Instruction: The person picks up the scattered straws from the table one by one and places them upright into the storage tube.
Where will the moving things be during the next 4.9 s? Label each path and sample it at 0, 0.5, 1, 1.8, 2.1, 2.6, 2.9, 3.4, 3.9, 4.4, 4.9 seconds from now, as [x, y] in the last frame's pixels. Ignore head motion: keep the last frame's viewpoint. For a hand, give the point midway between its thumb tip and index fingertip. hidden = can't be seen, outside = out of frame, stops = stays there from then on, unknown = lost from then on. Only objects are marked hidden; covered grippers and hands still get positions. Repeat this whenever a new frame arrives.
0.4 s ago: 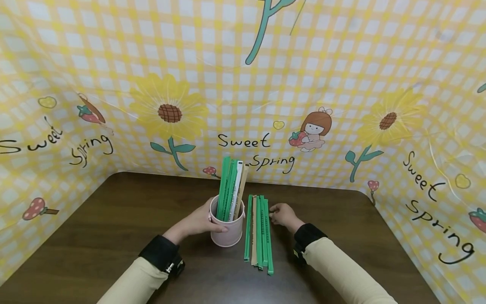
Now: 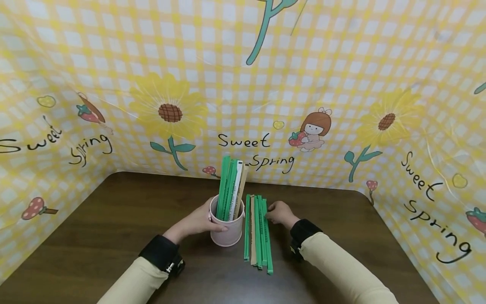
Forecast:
green wrapped straw: [267, 236] [272, 236] [268, 237] [279, 214] [273, 175] [255, 170] [246, 183] [241, 192] stops
right hand: [259, 212] [260, 216] [256, 213] [267, 189] [269, 153] [254, 151] [244, 167] [235, 183] [242, 183] [257, 214] [257, 211]

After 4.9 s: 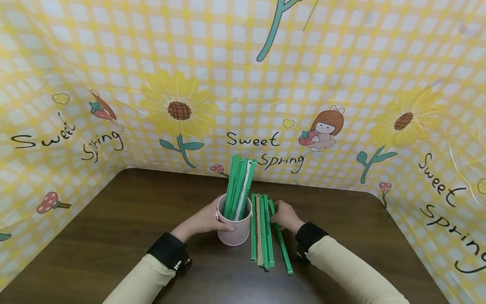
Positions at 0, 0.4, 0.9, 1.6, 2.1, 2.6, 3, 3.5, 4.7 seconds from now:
green wrapped straw: [280, 236] [285, 223] [281, 182] [256, 179] [251, 189] [250, 190] [250, 190] [250, 190] hidden
green wrapped straw: [269, 231] [269, 231] [269, 231] [269, 231] [269, 231] [269, 231] [269, 231] [269, 231] [281, 204]
right hand: [265, 210] [273, 197] [276, 162] [250, 168] [245, 182] [253, 183] [263, 207] [261, 209] [267, 174]

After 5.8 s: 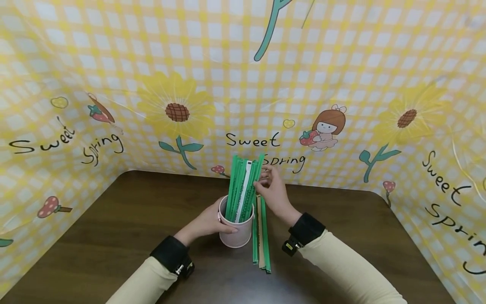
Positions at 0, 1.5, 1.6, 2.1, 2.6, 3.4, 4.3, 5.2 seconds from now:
green wrapped straw: [266, 236] [266, 236] [266, 236] [267, 234] [270, 236] [277, 180] [256, 178] [250, 190]
right hand: [250, 173] [259, 209] [259, 209] [259, 209] [263, 210] [274, 156] [254, 163] [246, 184]

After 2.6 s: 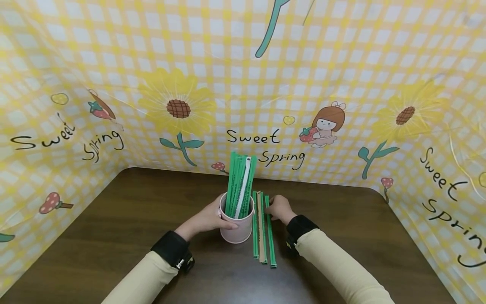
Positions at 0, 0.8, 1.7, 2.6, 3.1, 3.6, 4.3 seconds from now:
green wrapped straw: [270, 231] [277, 176] [257, 175] [251, 187] [250, 187] [250, 187] hidden
right hand: [263, 207] [274, 153] [254, 160] [246, 181] [257, 198] [256, 206] [257, 207]

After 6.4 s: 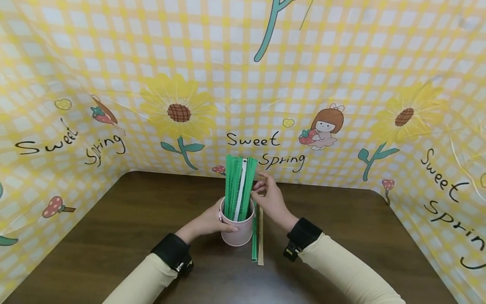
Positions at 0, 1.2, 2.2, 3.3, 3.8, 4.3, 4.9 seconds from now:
brown paper-wrapped straw: [260, 231] [261, 230] [274, 218] [257, 180] [252, 188] stops
right hand: [248, 182] [255, 212] [261, 198] [255, 165] [245, 179] [253, 187] [253, 212]

